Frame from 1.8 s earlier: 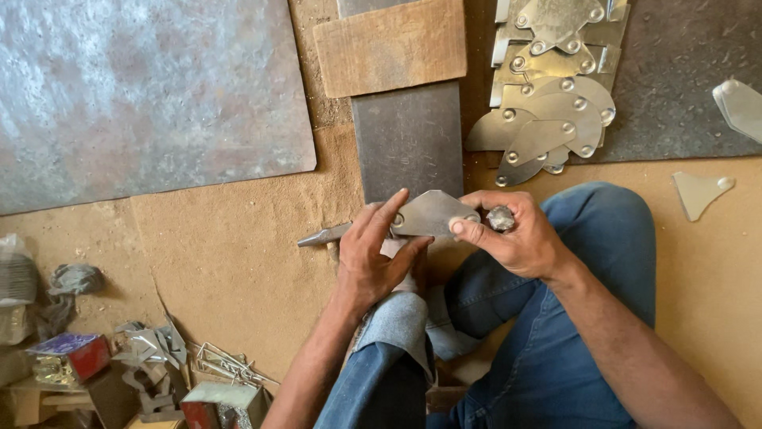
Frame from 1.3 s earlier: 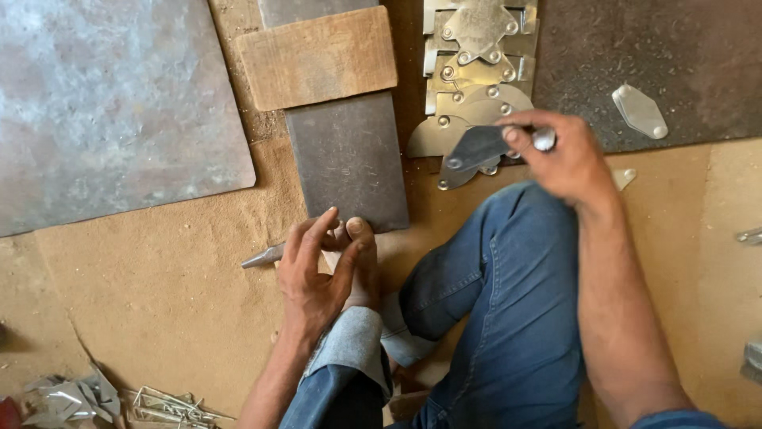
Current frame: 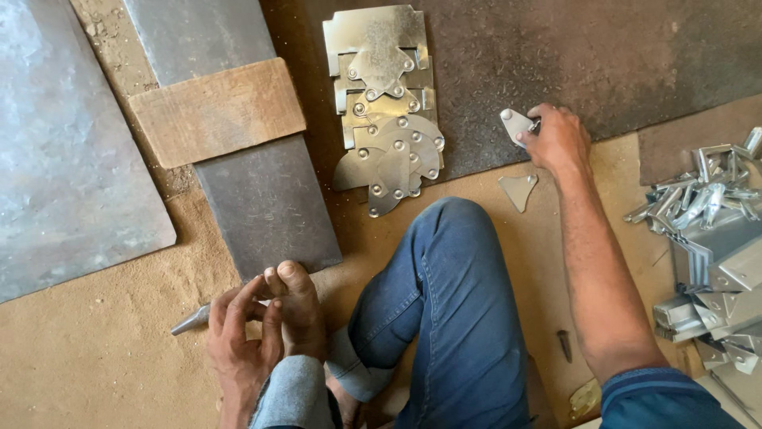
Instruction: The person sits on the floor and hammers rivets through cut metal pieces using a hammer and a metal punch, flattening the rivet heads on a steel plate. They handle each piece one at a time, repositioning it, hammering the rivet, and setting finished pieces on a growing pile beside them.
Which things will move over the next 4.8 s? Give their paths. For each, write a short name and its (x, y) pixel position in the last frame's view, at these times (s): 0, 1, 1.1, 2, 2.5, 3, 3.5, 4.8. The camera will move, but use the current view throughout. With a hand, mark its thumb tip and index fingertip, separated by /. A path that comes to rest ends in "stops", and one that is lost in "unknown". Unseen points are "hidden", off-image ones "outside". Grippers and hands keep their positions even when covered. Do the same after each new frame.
cross-peen hammer with wooden handle: (202, 317) (222, 324) (225, 325) (260, 313) (186, 296) (193, 257) (211, 298) (201, 301)
steel punch with shiny head: (535, 124) (320, 210) (336, 186) (294, 255) (257, 179) (251, 183) (365, 213) (378, 224)
diamond-shaped riveted metal piece: (518, 126) (259, 226) (259, 226) (259, 226) (259, 226) (259, 226) (259, 226) (326, 240)
left hand: (277, 303)/(258, 279) (257, 354)/(229, 340) (264, 359)/(252, 344) (243, 370)/(225, 359) (217, 357)/(203, 344) (221, 325)/(202, 317) (238, 295)/(199, 275) (331, 279)/(319, 253)
right hand: (520, 137)/(532, 116) (293, 206)/(309, 205) (303, 198)/(308, 196) (296, 256)/(275, 253) (250, 196)/(240, 181) (252, 190)/(245, 175) (329, 204)/(337, 195) (338, 231)/(330, 222)

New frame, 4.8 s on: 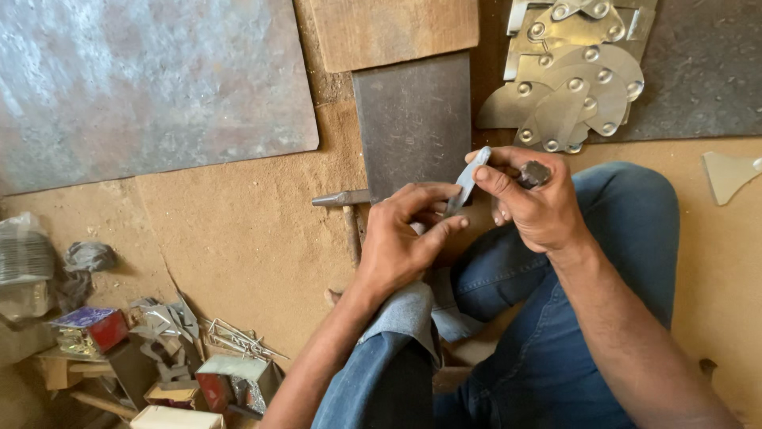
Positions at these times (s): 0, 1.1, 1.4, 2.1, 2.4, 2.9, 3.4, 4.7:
steel punch with shiny head: (531, 175) (521, 179) (521, 179) (530, 171) (523, 172) (513, 180) (666, 90) hidden
diamond-shaped riveted metal piece: (469, 180) (461, 192) (460, 194) (463, 196) (452, 203) (461, 210) (590, 100) hidden
left hand: (459, 222)/(453, 191) (457, 232)/(453, 199) (457, 234)/(453, 202) (445, 227)/(439, 194) (427, 236)/(429, 201) (434, 237)/(450, 208) (415, 231)/(407, 195) (399, 222)/(387, 195)
right hand: (482, 172)/(473, 160) (472, 189)/(462, 174) (473, 189)/(462, 174) (485, 175)/(472, 165) (483, 178)/(469, 169) (472, 196)/(461, 185) (602, 105)/(606, 90) (375, 193)/(392, 155)

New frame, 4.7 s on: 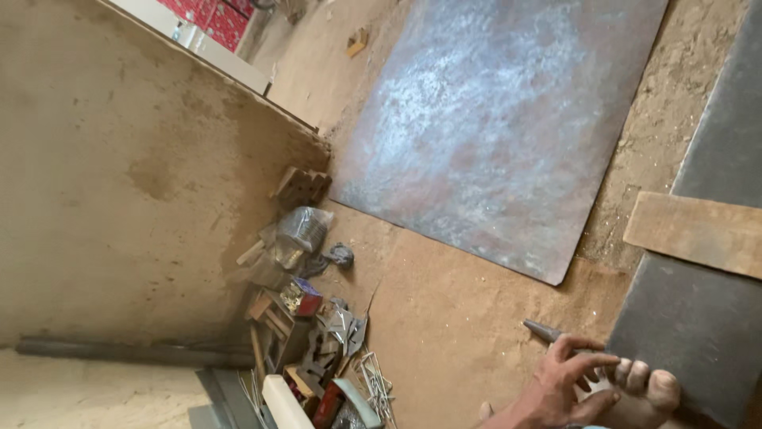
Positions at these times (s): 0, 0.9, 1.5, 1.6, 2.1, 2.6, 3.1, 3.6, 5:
cross-peen hammer with wooden handle: (548, 335) (548, 335) (558, 358) (555, 364) (469, 399) (531, 365) (553, 378) (534, 346) (534, 346)
steel punch with shiny head: hidden (698, 371) outside outside (683, 343) (713, 326) (697, 335) (573, 368) hidden
triangular metal piece: hidden (657, 346) (668, 355) (668, 355) (668, 355) (668, 355) (668, 355) (668, 355) (630, 359)
left hand: (613, 396)/(613, 365) (636, 352)/(641, 338) (563, 410)/(556, 381) (553, 418)/(550, 396) (496, 396)/(495, 381) (523, 416)/(519, 402) (538, 415)/(534, 403) (531, 388)/(534, 355) (622, 370)/(625, 336)
right hand: (584, 360)/(622, 340) (668, 363)/(679, 335) outside outside (683, 351)/(672, 333) (699, 337)/(698, 323) (702, 345)/(692, 324) (585, 377)/(592, 357) (655, 359)/(657, 339)

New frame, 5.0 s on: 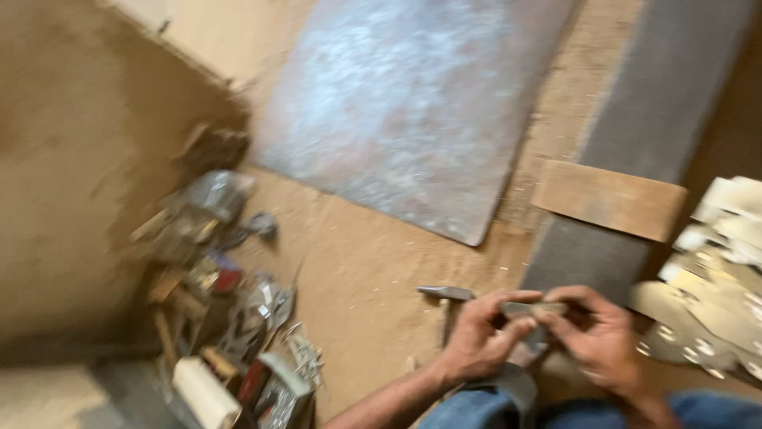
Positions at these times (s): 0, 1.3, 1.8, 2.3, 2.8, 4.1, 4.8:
triangular metal piece: (531, 311) (533, 328) (537, 332) (540, 337) (549, 331) (532, 330) (542, 350)
left hand: (525, 323)/(529, 292) (537, 348)/(537, 315) (536, 350)/(538, 321) (536, 352)/(537, 325) (535, 347)/(527, 318) (525, 340)/(522, 314) (524, 353)/(529, 334)
right hand: (550, 310)/(552, 292) (541, 361)/(530, 310) (540, 361)/(532, 313) (548, 365)/(534, 316) (563, 343)/(538, 315) (543, 348)/(524, 315) (556, 331)/(541, 313)

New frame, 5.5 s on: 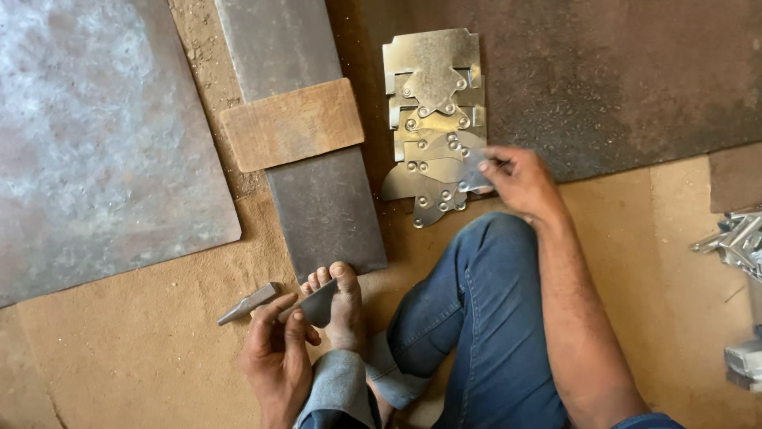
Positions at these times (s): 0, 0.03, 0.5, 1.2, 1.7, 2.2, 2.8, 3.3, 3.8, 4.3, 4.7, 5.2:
dark steel punch: hidden hidden hidden hidden hidden hidden (617, 375) (617, 375) (616, 258) (375, 143) (392, 226) (390, 221)
triangular metal piece: (314, 305) (315, 305) (325, 305) (312, 279) (299, 281) (296, 284) (308, 290) (258, 319) (260, 299) (241, 275) (295, 261) (290, 259)
triangular metal piece: (474, 172) (471, 173) (465, 145) hidden hidden hidden hidden hidden hidden hidden hidden hidden
flat wooden block: (293, 125) (293, 125) (293, 125) (293, 125) (293, 125) (293, 125) (293, 125) (293, 125) (293, 125) (311, 140) (330, 227) (329, 226)
left hand: (301, 314)/(293, 296) (302, 313)/(294, 296) (306, 313)/(299, 300) (331, 296)/(308, 265) (327, 294)/(305, 265) (330, 290)/(310, 260) (301, 302)/(302, 288) (236, 332)/(240, 322) (267, 303)/(267, 291) (279, 277)/(275, 268) (320, 251)/(319, 237) (317, 248)/(309, 237)
right hand: (481, 164)/(479, 151) (478, 166)/(477, 153) (459, 155)/(460, 138) (352, 276)/(344, 251) (346, 283)/(338, 248) (350, 282)/(335, 251) (367, 287)/(355, 256) (616, 318)/(636, 301) (590, 245)/(600, 248) (353, 140)/(380, 155) (368, 222)/(385, 215) (369, 222)/(381, 210)

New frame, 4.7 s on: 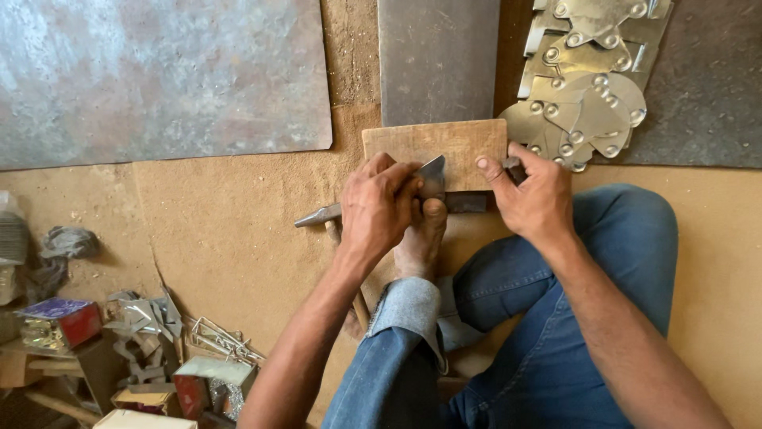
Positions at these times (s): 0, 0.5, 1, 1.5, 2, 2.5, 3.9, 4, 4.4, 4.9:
cross-peen hammer with wooden handle: (332, 230) (332, 230) (332, 230) (332, 230) (314, 252) (397, 294) (398, 250) (403, 206) (393, 261) (402, 211)
dark steel punch: (513, 168) (513, 162) (562, 122) (436, 170) (446, 149) (440, 183) hidden hidden hidden hidden
triangular metal piece: (430, 178) (425, 173) (415, 174) (408, 175) (408, 175) (408, 175) (408, 175) (408, 175) (408, 175) hidden
left hand: (417, 179)/(419, 164) (414, 176)/(409, 162) (417, 175)/(389, 152) (385, 190)/(358, 170) (336, 287)/(324, 271) (375, 297)/(355, 247) (381, 280)/(357, 227) (377, 276)/(356, 224) (373, 271)/(353, 222) (378, 264)/(360, 218)
right hand: (477, 160)/(494, 156) (478, 159)/(492, 150) (554, 124)/(554, 116) (434, 176)/(427, 170) (440, 168)/(435, 166) (453, 189)/(426, 181) (450, 188)/(416, 164) (448, 189)/(419, 170) (450, 183)/(419, 163) (445, 180)/(420, 166)

